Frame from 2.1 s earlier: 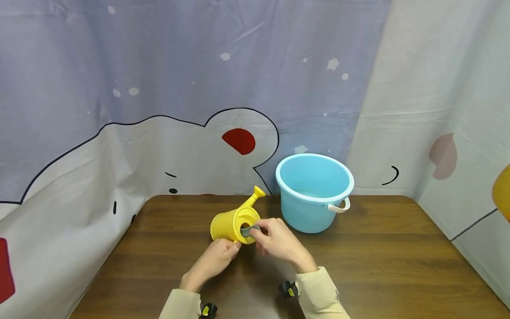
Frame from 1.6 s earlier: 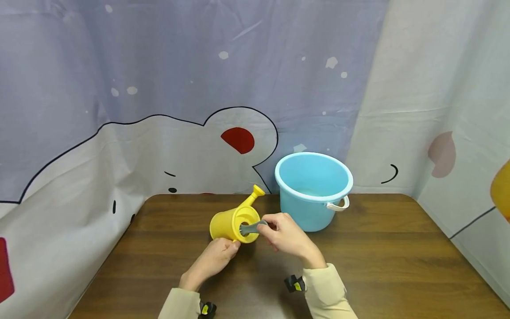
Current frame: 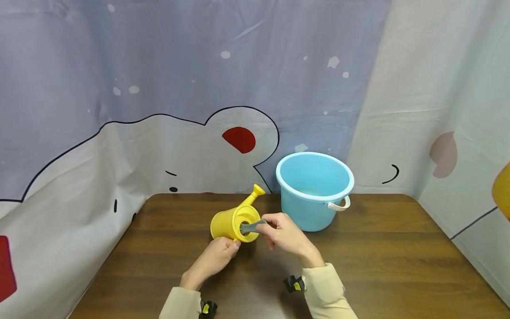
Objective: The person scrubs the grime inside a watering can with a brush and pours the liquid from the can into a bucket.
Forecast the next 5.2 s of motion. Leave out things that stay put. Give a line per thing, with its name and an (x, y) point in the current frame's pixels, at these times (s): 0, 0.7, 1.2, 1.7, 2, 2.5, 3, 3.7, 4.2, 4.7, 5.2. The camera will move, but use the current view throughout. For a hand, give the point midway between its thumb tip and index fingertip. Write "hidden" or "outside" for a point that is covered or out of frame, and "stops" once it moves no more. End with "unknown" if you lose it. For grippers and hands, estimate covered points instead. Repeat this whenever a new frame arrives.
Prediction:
right hand: (260, 230) (250, 234) (262, 232) (256, 231) (250, 235) (260, 233) (259, 230) (254, 231) (261, 234) (255, 226) (245, 230)

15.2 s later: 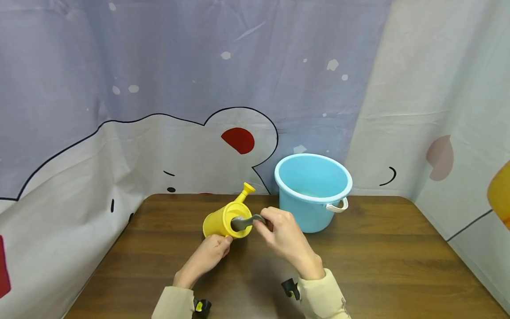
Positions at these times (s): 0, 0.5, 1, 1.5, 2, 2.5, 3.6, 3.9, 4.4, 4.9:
yellow watering can: (227, 220) (226, 220) (226, 219) (226, 219) (226, 219) (225, 219) (228, 218) (226, 217) (226, 216) (227, 209)
grey-green fork-shaped brush: (247, 222) (249, 219) (263, 207) (267, 211) (262, 220) (260, 225) stops
left hand: (228, 244) (227, 243) (226, 243) (225, 242) (225, 242) (224, 243) (227, 243) (227, 242) (225, 241) (226, 234)
right hand: (260, 225) (263, 220) (269, 209) (266, 213) (266, 227) (263, 238) (281, 238) (302, 217) (339, 174) (343, 167)

